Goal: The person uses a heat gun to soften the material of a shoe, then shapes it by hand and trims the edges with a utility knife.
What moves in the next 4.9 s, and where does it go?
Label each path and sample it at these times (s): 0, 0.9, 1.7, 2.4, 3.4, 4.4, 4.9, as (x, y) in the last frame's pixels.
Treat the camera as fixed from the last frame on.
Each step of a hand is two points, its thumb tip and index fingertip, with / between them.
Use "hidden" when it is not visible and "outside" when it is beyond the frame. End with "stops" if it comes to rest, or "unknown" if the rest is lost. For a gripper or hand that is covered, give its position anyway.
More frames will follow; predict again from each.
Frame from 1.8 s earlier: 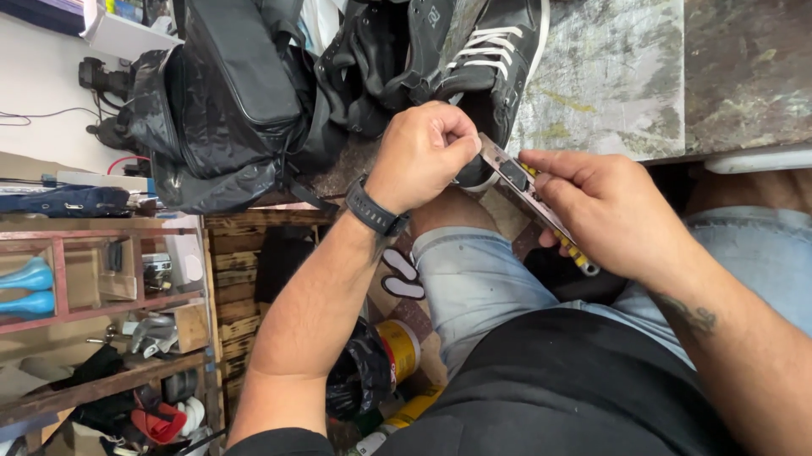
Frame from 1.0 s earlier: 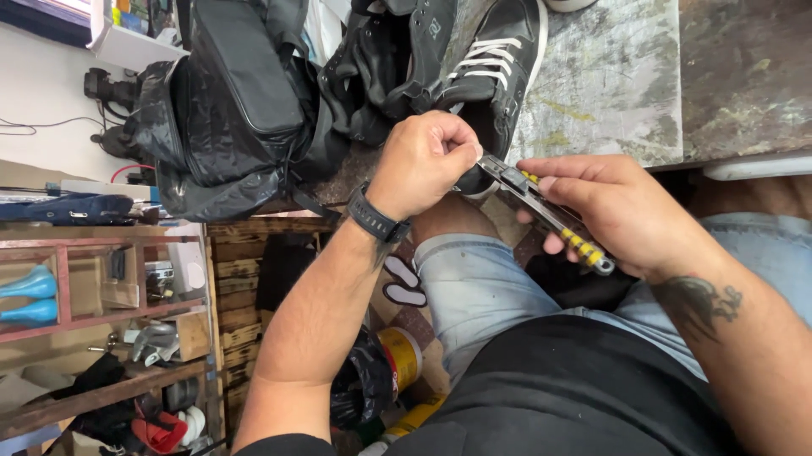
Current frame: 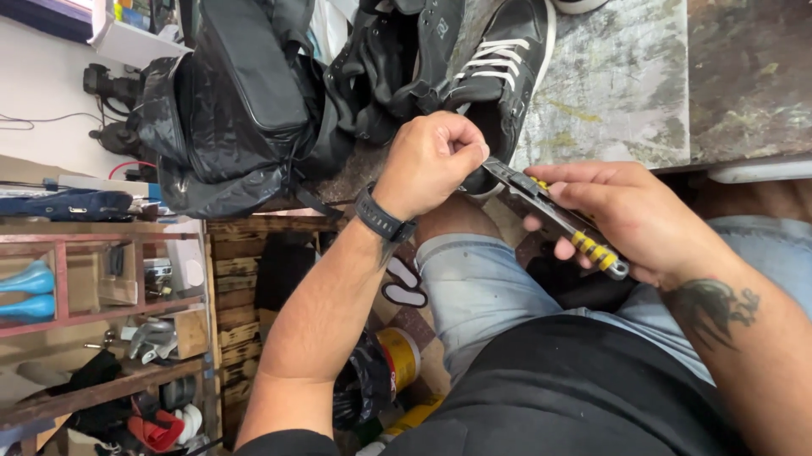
yellow and black utility knife: (554, 215) (511, 200) (612, 149) (693, 195) (627, 148) (624, 157) (616, 154)
black sneaker with white laces: (495, 81) (495, 81) (522, 100) (523, 107) (521, 106) (522, 110) (527, 107)
left hand: (477, 150)/(479, 161) (434, 251)/(442, 250) (546, 159)/(515, 165) (561, 111)/(566, 115) stops
right hand: (554, 191)/(521, 174) (491, 205)/(485, 154) (565, 171)/(574, 102) (698, 204)/(732, 138) (642, 175)/(637, 125) (646, 176)/(633, 133) (651, 183)/(628, 137)

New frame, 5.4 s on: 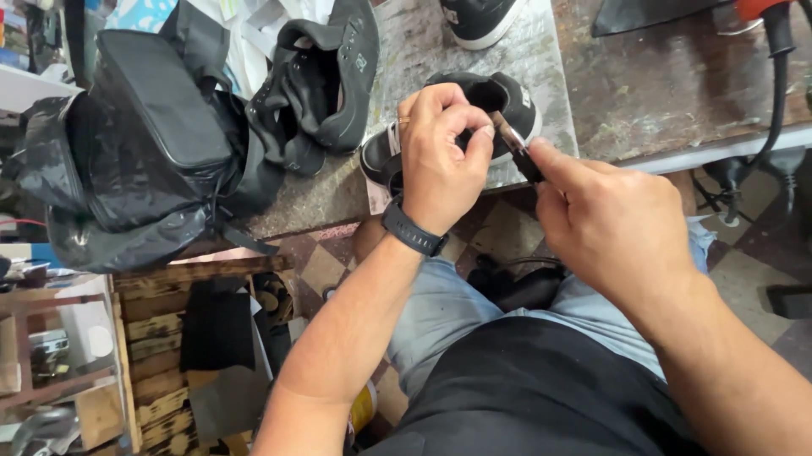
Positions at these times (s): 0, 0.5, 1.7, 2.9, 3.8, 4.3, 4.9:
yellow and black utility knife: (530, 168) (533, 174) (538, 183) (565, 78) (528, 98) stops
black sneaker with white laces: (453, 127) (454, 130) (459, 129) (438, 133) (374, 169) (375, 217) (352, 209)
left hand: (482, 128)/(487, 138) (483, 129)/(485, 139) (479, 127)/(484, 135) (476, 252)/(493, 248) (401, 257)/(421, 243) (434, 280)/(450, 252) (386, 260)/(405, 240)
right hand: (559, 188)/(538, 152) (558, 189)/(537, 153) (548, 188)/(531, 156) (575, 90)/(574, 58) (414, 221)/(433, 199) (426, 287)/(424, 235) (461, 270)/(452, 263)

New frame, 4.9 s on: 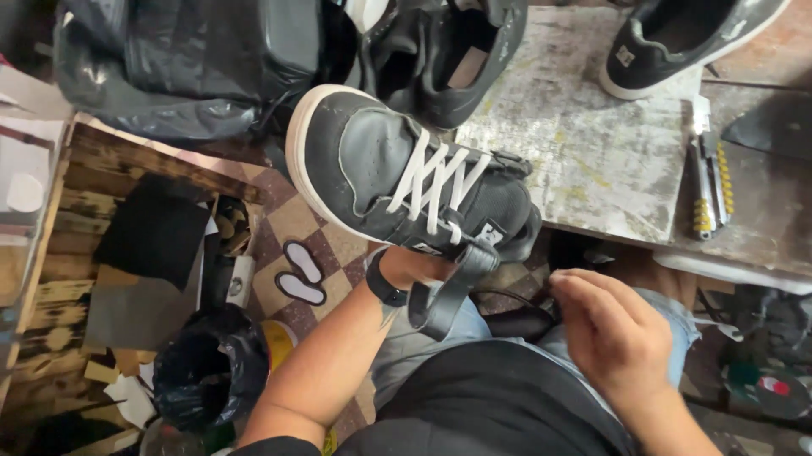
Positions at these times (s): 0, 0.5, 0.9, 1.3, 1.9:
black sneaker with white laces: (419, 184) (425, 182) (500, 149) (532, 140) (552, 83)
left hand: (433, 247)/(454, 236) (441, 212)/(475, 203) (461, 184)/(506, 177) (486, 162)/(514, 165) (577, 161)/(572, 132)
right hand: (561, 294)/(554, 284) (510, 282)/(507, 262) (502, 270)/(506, 259) (503, 278)/(512, 255) (550, 222)/(556, 211)

